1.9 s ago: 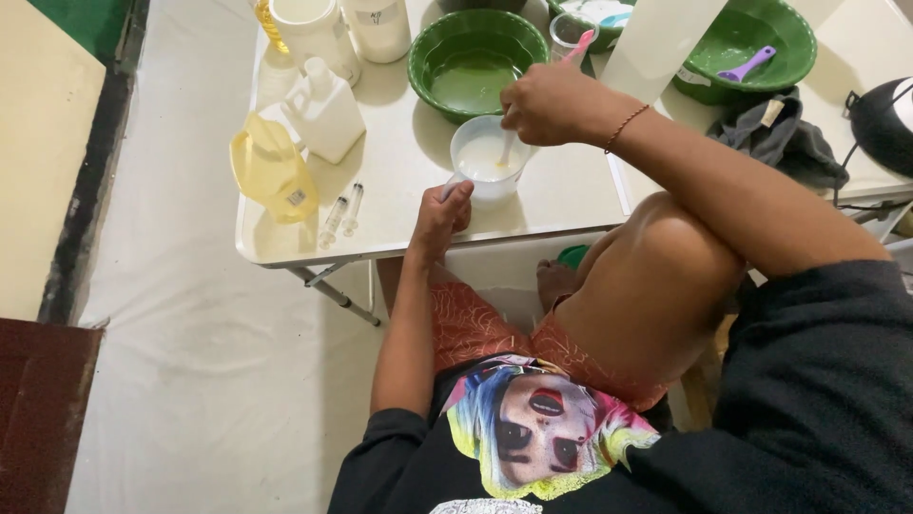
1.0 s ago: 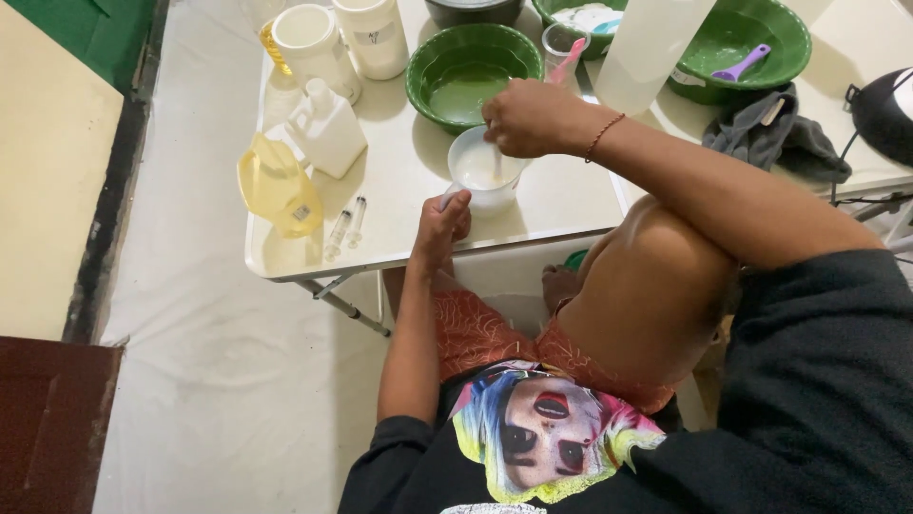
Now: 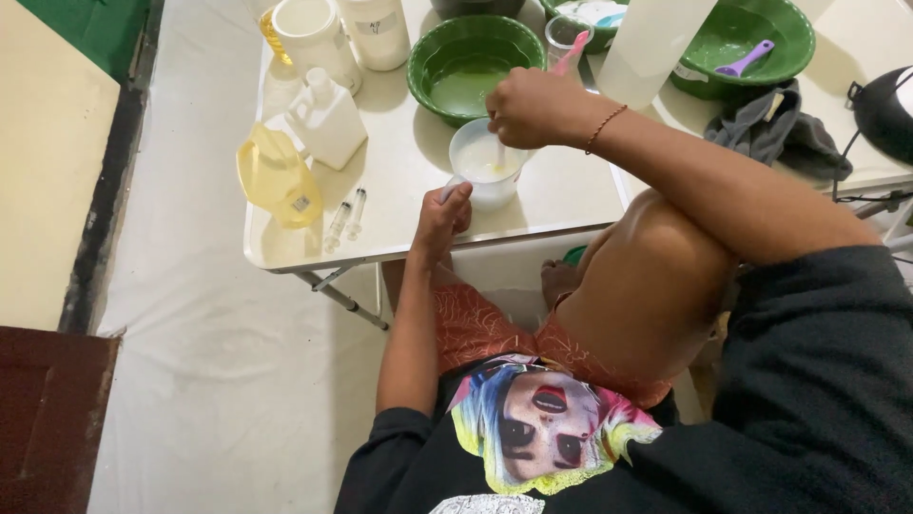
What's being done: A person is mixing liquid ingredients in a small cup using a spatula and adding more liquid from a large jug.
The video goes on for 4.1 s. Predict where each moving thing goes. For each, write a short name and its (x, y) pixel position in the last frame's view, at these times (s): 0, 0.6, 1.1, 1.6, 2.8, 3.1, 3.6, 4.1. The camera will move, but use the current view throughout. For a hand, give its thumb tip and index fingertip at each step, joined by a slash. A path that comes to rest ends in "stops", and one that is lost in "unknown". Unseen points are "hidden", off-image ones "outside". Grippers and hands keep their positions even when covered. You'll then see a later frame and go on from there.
small spatula with yellow tip: (501, 151) (501, 150) (477, 145) (495, 153) (499, 153) (497, 151) (479, 147) (498, 151)
right hand: (497, 123)/(508, 131) (495, 118)/(509, 127) (485, 111)/(494, 119) (492, 116)/(506, 126) (490, 118)/(506, 128) (491, 117)/(505, 127) (482, 114)/(492, 124) (492, 114)/(515, 125)

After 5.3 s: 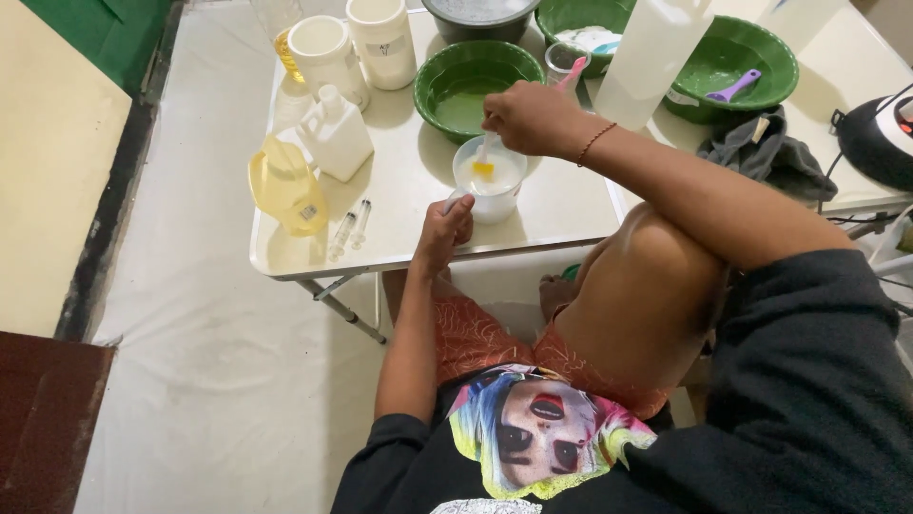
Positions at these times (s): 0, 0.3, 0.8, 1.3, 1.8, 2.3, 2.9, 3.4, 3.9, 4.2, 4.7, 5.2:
small spatula with yellow tip: (485, 151) (481, 153) (501, 164) (482, 157) (486, 162) (498, 159) (482, 162) (496, 157) (482, 157) (486, 155) (485, 166) (499, 162)
right hand: (489, 125)/(504, 130) (487, 125)/(498, 132) (498, 128)/(518, 142) (479, 132)/(496, 146) (481, 136)/(496, 148) (491, 126)/(508, 136) (483, 136)/(497, 148) (493, 125)/(505, 134) (483, 137)/(491, 143) (490, 131)/(496, 140) (482, 140)/(489, 150) (499, 133)/(501, 143)

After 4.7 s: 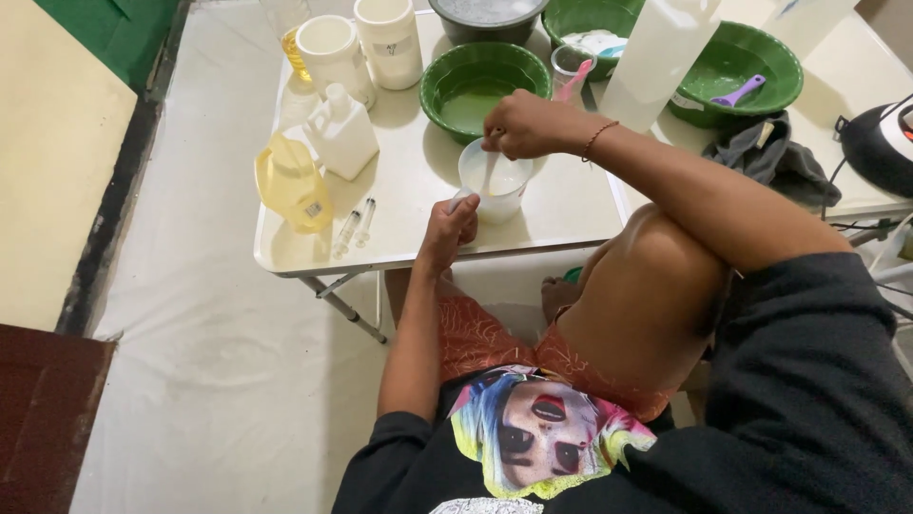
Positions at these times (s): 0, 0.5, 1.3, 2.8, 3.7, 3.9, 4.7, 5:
right hand: (488, 141)/(494, 152) (504, 135)/(506, 145) (502, 134)/(508, 141) (503, 133)/(508, 142) (481, 126)/(495, 133) (495, 133)/(512, 140) stops

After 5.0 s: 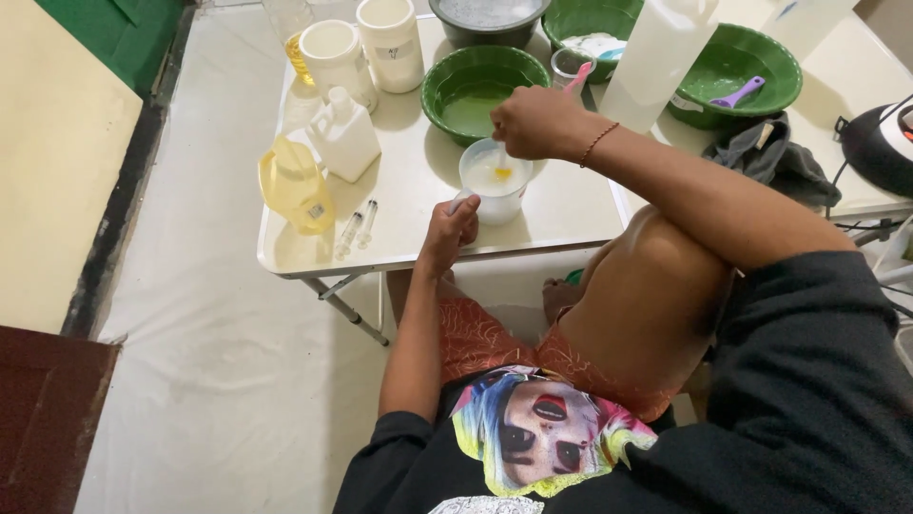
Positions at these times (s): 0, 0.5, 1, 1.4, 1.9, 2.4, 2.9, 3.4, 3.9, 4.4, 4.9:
small spatula with yellow tip: (502, 160) (488, 165) (501, 156) (505, 164) (484, 162) (502, 155) (491, 163) (483, 153) (507, 165) (493, 165) (498, 156)
left hand: (479, 199)/(458, 223) (478, 198)/(460, 222) (478, 199)/(459, 223) (478, 198)/(459, 223) (475, 192)/(464, 229) (465, 186)/(467, 212) (453, 182)/(452, 187) (454, 185)/(453, 187) (460, 189)/(461, 188) stops
right hand: (497, 130)/(512, 141) (487, 141)/(497, 147) (495, 129)/(511, 137) (502, 134)/(516, 144) (484, 138)/(490, 139) (499, 134)/(503, 136) (487, 141)/(491, 142) (487, 125)/(501, 132) (502, 138)/(519, 144) (495, 136)/(504, 143) (504, 129)/(517, 136)

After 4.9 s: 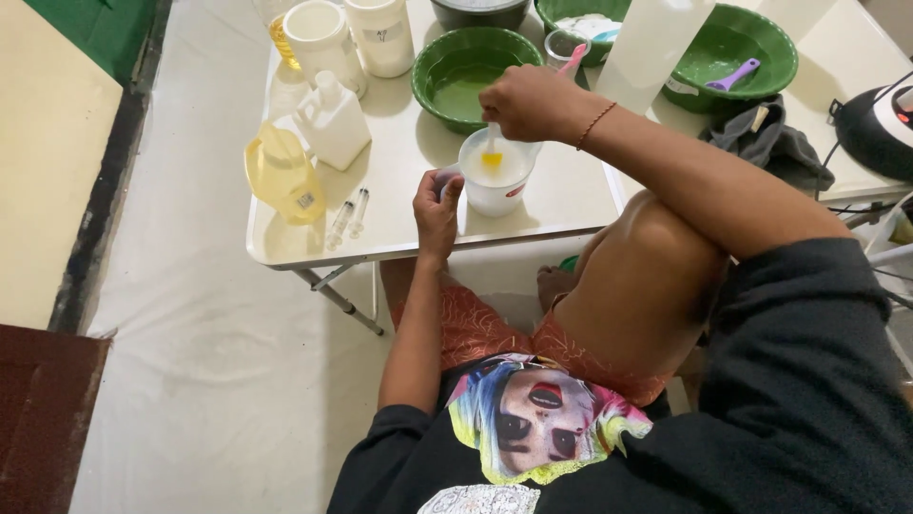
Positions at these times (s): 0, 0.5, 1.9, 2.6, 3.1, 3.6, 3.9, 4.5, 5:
small spatula with yellow tip: (492, 143) (503, 153) (510, 154) (508, 153) (512, 154) (489, 150) (514, 157) (497, 157) (513, 153)
right hand: (498, 114)/(511, 122) (498, 125)/(517, 134) (504, 117)/(526, 128) (504, 117)/(527, 127) (516, 119)/(537, 128) (487, 124)/(509, 136) (520, 116)/(538, 129) (494, 130)/(508, 141) (510, 116)/(528, 126)

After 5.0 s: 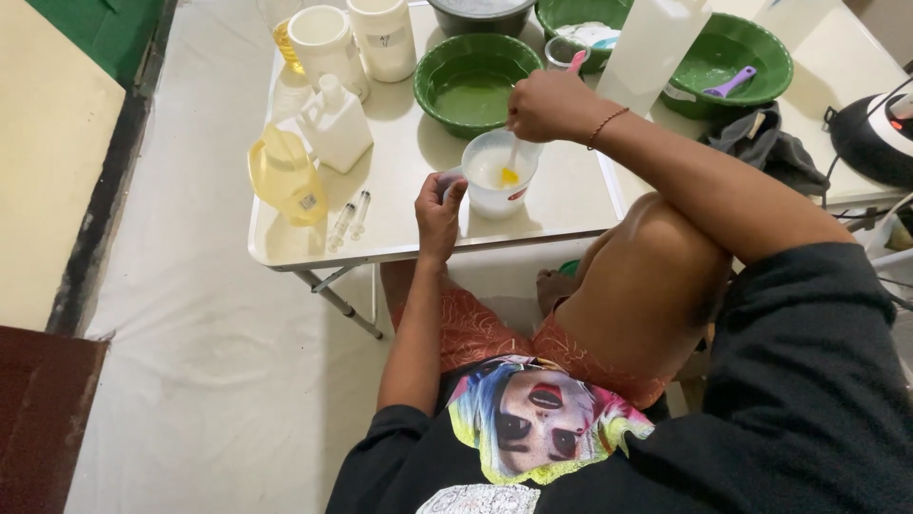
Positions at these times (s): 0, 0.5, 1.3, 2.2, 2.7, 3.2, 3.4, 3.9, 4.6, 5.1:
small spatula with yellow tip: (512, 157) (492, 151) (494, 160) (506, 152) (492, 158) (509, 162) (497, 150) (508, 163) (500, 163) (515, 159)
right hand: (509, 121)/(527, 131) (495, 125)/(507, 135) (494, 133)/(514, 144) (506, 121)/(523, 131) (496, 136)/(509, 143) (509, 136)/(515, 145) (502, 122)/(523, 133) (505, 140)/(515, 147) (498, 142)/(507, 147) (517, 126)/(535, 137)

